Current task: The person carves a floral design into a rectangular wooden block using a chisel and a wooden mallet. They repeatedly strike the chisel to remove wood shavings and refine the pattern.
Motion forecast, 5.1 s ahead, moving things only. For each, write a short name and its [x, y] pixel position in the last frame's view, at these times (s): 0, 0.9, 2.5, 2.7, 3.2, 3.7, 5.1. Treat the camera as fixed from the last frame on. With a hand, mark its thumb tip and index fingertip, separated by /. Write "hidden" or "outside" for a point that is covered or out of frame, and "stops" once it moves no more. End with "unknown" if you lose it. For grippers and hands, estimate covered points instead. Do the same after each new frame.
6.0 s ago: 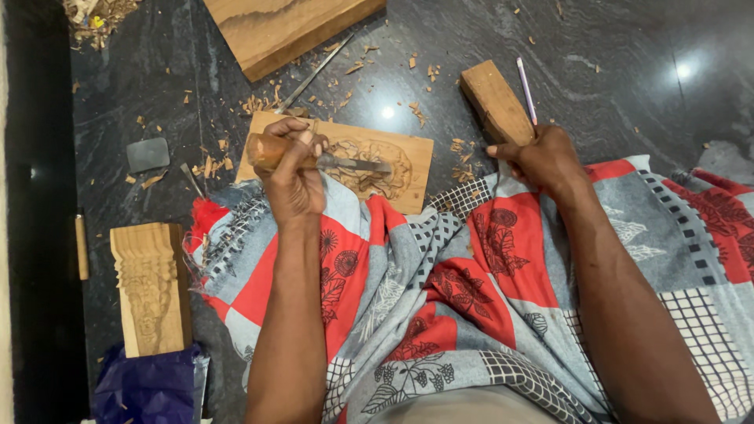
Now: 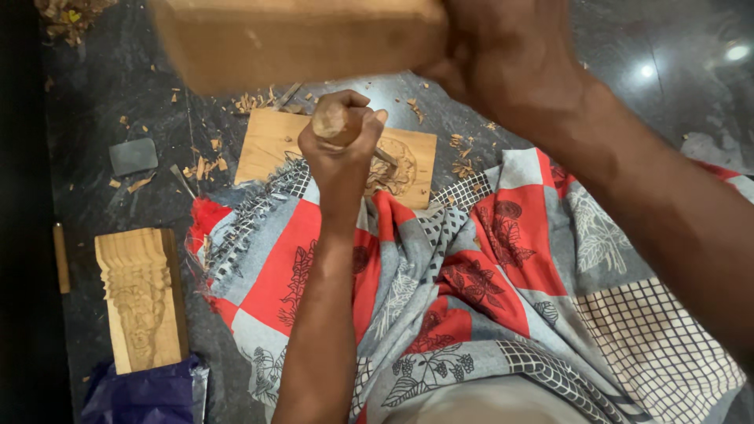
wooden-handled chisel: [344, 132] [348, 123] [372, 112] [371, 109] [329, 117] [351, 118] [365, 107]
wooden block mallet: [324, 38] [550, 101] hidden [405, 30] [583, 82] [619, 85] hidden
left hand: [377, 115]/[366, 108] [382, 97]/[364, 90] [409, 95]/[397, 88] [410, 97]/[398, 90] [355, 82]/[342, 80] [376, 90]/[369, 85] [391, 95]/[387, 89]
right hand: [414, 55]/[437, 8] [539, 144]/[585, 128] unknown

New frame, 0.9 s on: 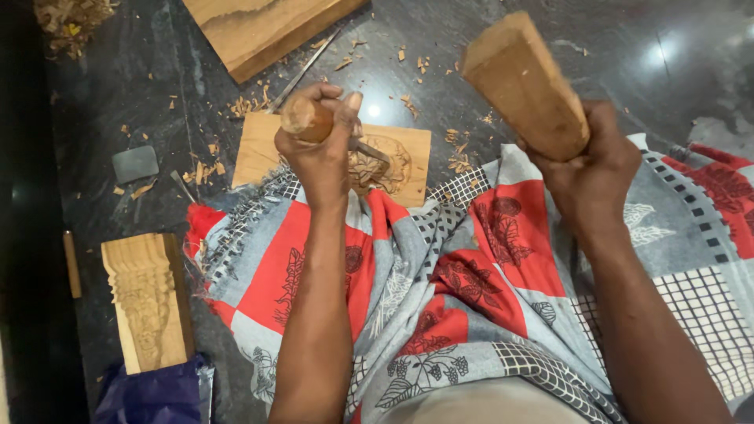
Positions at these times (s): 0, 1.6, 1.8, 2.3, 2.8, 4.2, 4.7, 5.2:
wooden-handled chisel: [320, 127] [346, 115] [345, 112] [300, 123] [326, 121] [338, 110] [344, 125] [320, 116]
wooden block mallet: [530, 92] hidden [366, 30] [557, 71] [598, 71] hidden [502, 32] [567, 82]
left hand: [353, 99]/[335, 93] [382, 94]/[369, 88] [383, 97]/[370, 91] [323, 86]/[310, 85] [349, 92]/[341, 87] [363, 96]/[358, 91] [368, 110]/[362, 95] [334, 79]/[335, 79]

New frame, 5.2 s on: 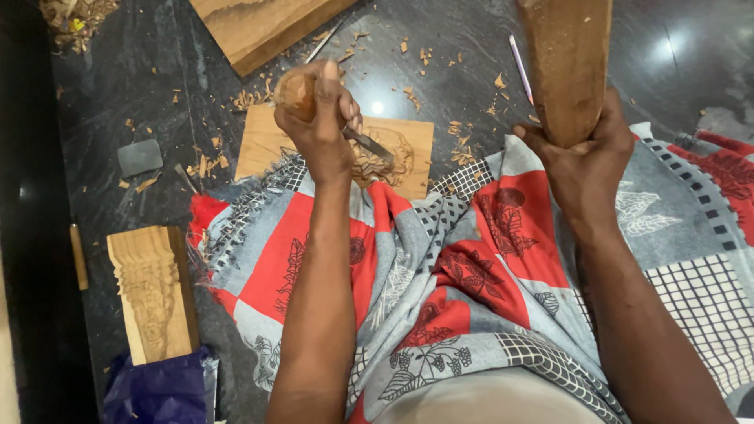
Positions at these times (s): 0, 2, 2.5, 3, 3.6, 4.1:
wooden-handled chisel: [316, 110] [313, 100] [308, 102] [370, 119] [329, 113] [365, 106]
wooden block mallet: [567, 68] hidden hidden hidden [610, 61] [635, 50]
left hand: [329, 71]/[331, 72] [336, 71]/[333, 71] [330, 80]/[325, 76] [386, 105]/[375, 91] [359, 83]/[350, 80] [394, 92]/[389, 86]

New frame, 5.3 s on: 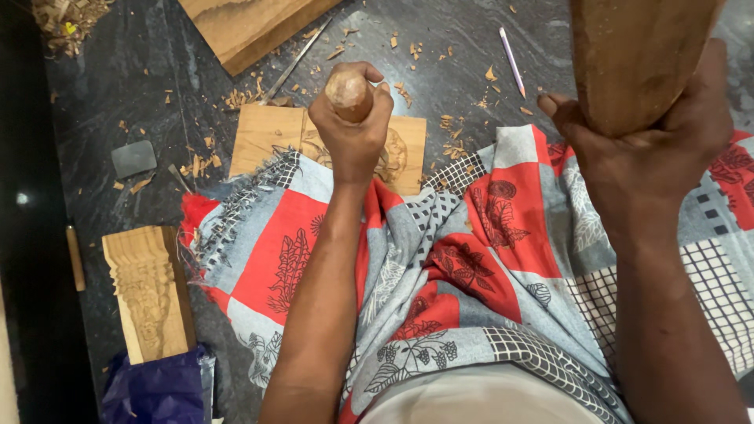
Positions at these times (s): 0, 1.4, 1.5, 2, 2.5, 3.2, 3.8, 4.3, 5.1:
wooden-handled chisel: [352, 102] [332, 70] [332, 70] [296, 76] [297, 85] [364, 78] [372, 80] [409, 62] [415, 63]
wooden block mallet: [636, 59] [489, 134] [488, 133] [480, 128] [477, 134] [475, 132] [473, 131] [567, 24] [512, 9]
left hand: [381, 88]/[378, 83] outside/[320, 20] [308, 2]/[322, 26] [247, 13]/[271, 26] [240, 25]/[271, 33] [370, 8]/[382, 30] [382, 9]/[393, 33] [435, 36]/[426, 33] [444, 41]/[436, 43]
right hand: [568, 123]/[635, 95] [478, 162]/[485, 164] [476, 163]/[483, 160] [468, 160]/[475, 156] [466, 164]/[471, 156] [461, 164]/[471, 156] [461, 163]/[471, 155] [523, 76]/[546, 41] [501, 34]/outside

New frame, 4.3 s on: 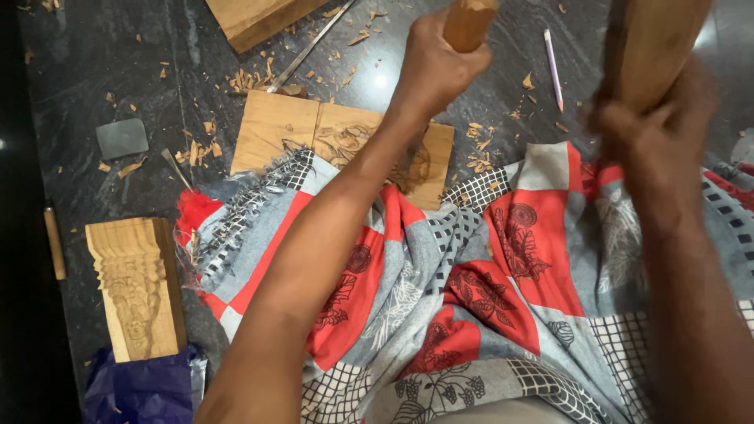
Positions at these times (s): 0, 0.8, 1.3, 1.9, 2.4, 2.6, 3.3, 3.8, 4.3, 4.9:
wooden-handled chisel: [450, 65] [454, 64] [452, 69] [459, 69] [336, 67] [447, 98] [490, 183] [494, 177] [491, 176] [488, 173]
wooden block mallet: [654, 49] [580, 16] [565, 24] [597, 31] [565, 132] [548, 137] [634, 141] [697, 165] [698, 200] [608, 200]
left hand: [485, 37]/[475, 34] [492, 42]/[482, 43] [493, 49]/[481, 51] [495, 66]/[487, 56] outside [545, 79]/[507, 12] [564, 197]/[541, 167] [553, 183]/[540, 152] [533, 173]/[541, 146] [536, 170]/[542, 153]
right hand: [589, 103]/[620, 64] [561, 44]/[597, 1] [559, 54]/[586, 6] [560, 77]/[611, 14] [546, 165]/[554, 163] [534, 172]/[539, 172] [586, 189]/[587, 188] [604, 226]/[628, 207] [596, 245]/[661, 217] [567, 252]/[615, 215]

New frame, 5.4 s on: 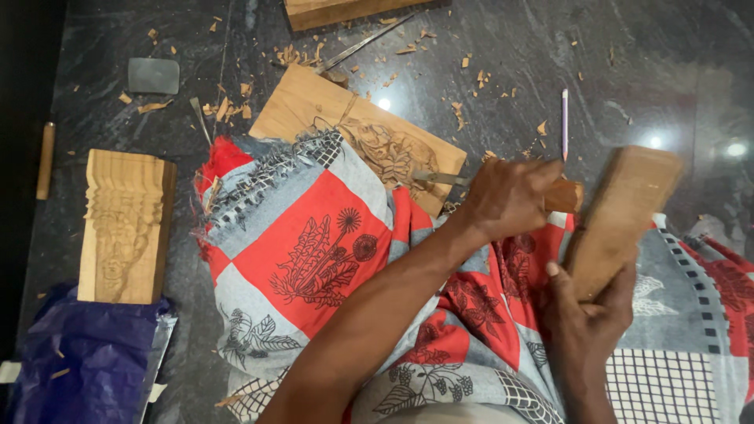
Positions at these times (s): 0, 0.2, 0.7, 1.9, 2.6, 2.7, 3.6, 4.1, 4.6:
wooden-handled chisel: [501, 186] [499, 186] [497, 185] [501, 175] [498, 169] [499, 167] [504, 164] stops
wooden block mallet: [617, 226] [612, 225] [619, 224] [627, 224] [605, 197] [614, 199] [640, 201] [651, 199] [624, 176]
left hand: [550, 198]/[551, 180] [548, 197]/[549, 181] [546, 196]/[548, 177] [543, 179]/[550, 161] [551, 168]/[556, 153] [549, 168]/[555, 153] [557, 160]/[557, 149] [557, 161]/[555, 149] [547, 159]/[554, 142]
right hand: [558, 265]/[615, 234] [555, 262]/[605, 233] [554, 265]/[589, 239] [568, 261]/[601, 237] [568, 236]/[598, 216] [563, 237]/[597, 212] [580, 235]/[606, 217] [580, 235]/[613, 218] [576, 215]/[619, 188]

